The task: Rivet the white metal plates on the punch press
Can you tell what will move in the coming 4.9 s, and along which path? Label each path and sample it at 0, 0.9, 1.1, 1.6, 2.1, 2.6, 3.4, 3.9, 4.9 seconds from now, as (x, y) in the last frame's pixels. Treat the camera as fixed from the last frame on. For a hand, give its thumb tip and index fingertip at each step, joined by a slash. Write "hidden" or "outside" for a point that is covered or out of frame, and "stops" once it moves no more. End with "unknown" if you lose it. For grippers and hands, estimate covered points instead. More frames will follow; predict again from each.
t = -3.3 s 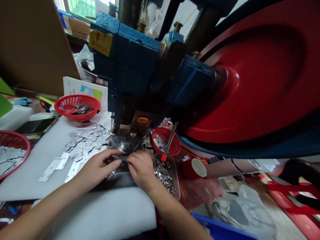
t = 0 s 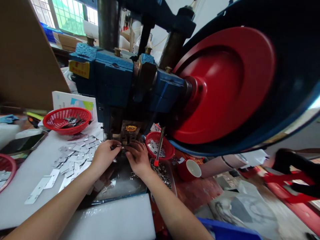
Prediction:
white metal plate: hidden hidden hidden hidden hidden hidden hidden (80, 158) (108, 169)
left hand: (120, 145)/(121, 144) (119, 146)/(121, 144) (119, 146)/(122, 143) (120, 147)/(123, 143) (106, 148)/(106, 144) (107, 159)/(106, 150) (113, 156)/(112, 144) (87, 156)/(89, 152) (107, 165)/(109, 163)
right hand: (128, 152)/(125, 148) (124, 155)/(124, 150) (124, 155)/(123, 149) (123, 155)/(123, 149) (160, 156)/(148, 152) (158, 161)/(150, 155) (158, 160)/(149, 156) unknown

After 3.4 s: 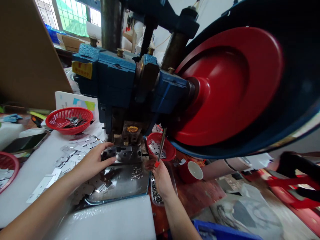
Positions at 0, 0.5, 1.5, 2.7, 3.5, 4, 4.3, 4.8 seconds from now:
white metal plate: hidden (81, 158) (109, 170) (116, 172) (125, 146) (124, 149) stops
left hand: (114, 157)/(113, 144) (88, 156)/(90, 152) (108, 166)/(110, 163) (113, 174)/(116, 165) (121, 147)/(124, 142) (116, 155)/(116, 154) (121, 175)/(118, 172) (120, 174)/(119, 174)

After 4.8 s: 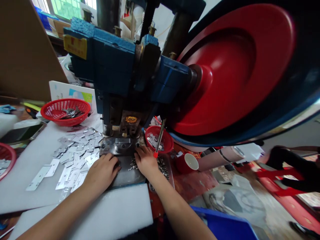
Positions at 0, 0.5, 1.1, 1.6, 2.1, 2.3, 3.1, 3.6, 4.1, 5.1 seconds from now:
small metal bracket: hidden hidden hidden (113, 167) (114, 160) (114, 149) (121, 139) stops
left hand: (119, 165)/(117, 165) (113, 162)/(114, 161) (119, 169)/(118, 165) (117, 168)/(116, 167) (115, 165)/(117, 167) (112, 151)/(114, 148) (118, 137)/(119, 137) (119, 138)/(121, 136) (120, 137)/(123, 135) (103, 148)/(111, 136)
right hand: (136, 153)/(134, 149) (133, 155)/(131, 154) (137, 145)/(134, 145) (124, 140)/(123, 140) (125, 142)/(122, 140) (132, 142)/(128, 140) (130, 145)/(123, 141) (128, 145)/(122, 142) (130, 143)/(121, 141) (160, 151)/(149, 149)

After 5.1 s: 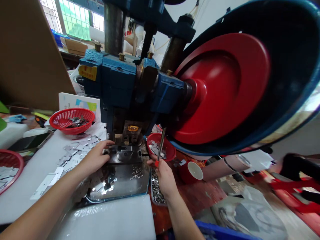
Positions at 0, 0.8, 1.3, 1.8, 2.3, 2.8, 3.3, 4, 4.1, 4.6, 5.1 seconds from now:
white metal plate: hidden hidden (105, 168) (121, 163) (113, 162) (114, 165) (115, 169) (126, 146) (126, 145) (125, 149) (125, 149)
left hand: (106, 156)/(113, 144) (96, 183)/(101, 178) (106, 166)/(106, 166) (117, 165)/(120, 157) (114, 166)/(117, 160) (105, 167)/(101, 165) (107, 169)/(111, 157) (123, 146)/(124, 143) (123, 146)/(126, 143) (112, 173)/(115, 170) (112, 181)/(113, 179)
right hand: (162, 160)/(151, 157) (133, 146)/(133, 146) (130, 175)/(126, 175) (133, 180)/(130, 180) (128, 148)/(125, 148) (123, 166)/(121, 156) (122, 177)/(115, 173) (130, 147)/(129, 143) (130, 147)/(128, 143) (141, 155)/(139, 154) (139, 159)/(136, 157)

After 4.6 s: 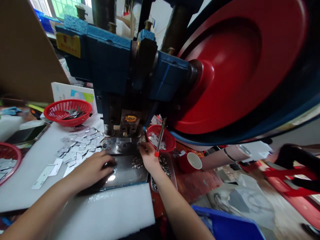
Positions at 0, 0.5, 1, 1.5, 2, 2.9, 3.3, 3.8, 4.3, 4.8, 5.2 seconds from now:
white metal plate: (124, 140) (124, 140) (124, 140) (124, 140) (124, 140) (124, 140) (124, 140) (124, 140) (124, 140) (142, 134) hidden
small metal bracket: hidden (112, 167) (111, 160) (106, 147) (123, 139) (122, 140) (124, 139) (124, 139) (124, 139) (142, 134) hidden
left hand: (112, 164)/(115, 161) (111, 171)/(113, 169) (110, 163)/(112, 160) (106, 147)/(105, 144) (121, 137)/(122, 136) (119, 136)/(120, 134) (96, 145)/(96, 143) (97, 168)/(96, 155) (97, 166)/(93, 155) (97, 166)/(91, 159) (97, 168)/(91, 159)
right hand: (141, 146)/(138, 145) (139, 150)/(136, 148) (131, 141)/(128, 142) (120, 147)/(122, 142) (127, 144)/(124, 141) (122, 145)/(123, 141) (163, 148)/(151, 146) (158, 151)/(152, 148) (153, 145)/(150, 140) (146, 137)/(144, 137) (135, 166)/(133, 165)

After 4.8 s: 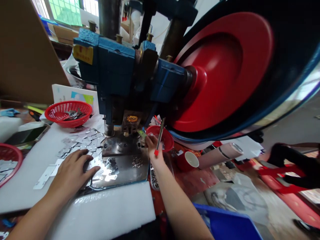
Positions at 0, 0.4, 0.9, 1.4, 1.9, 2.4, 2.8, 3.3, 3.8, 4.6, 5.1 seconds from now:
white metal plate: hidden hidden (94, 164) (93, 162) (88, 161) (102, 166) (117, 160) (128, 167) (125, 143) (125, 137) (125, 137)
left hand: (98, 166)/(92, 159) (98, 168)/(93, 159) (97, 165)/(95, 161) (93, 161)/(93, 160) (90, 158)/(89, 157) (103, 160)/(103, 159) (117, 164)/(115, 152) (116, 172)/(121, 162) (122, 142)/(123, 141) (124, 138)/(127, 136) (124, 138)/(127, 134)
right hand: (146, 137)/(144, 137) (136, 165)/(134, 165) (131, 150)/(129, 151) (127, 142)/(123, 141) (150, 147)/(145, 142) (151, 144)/(148, 139) (126, 163)/(122, 155) (137, 165)/(131, 162) (130, 143)/(128, 141) (129, 139)/(127, 134) (130, 139)/(127, 132)

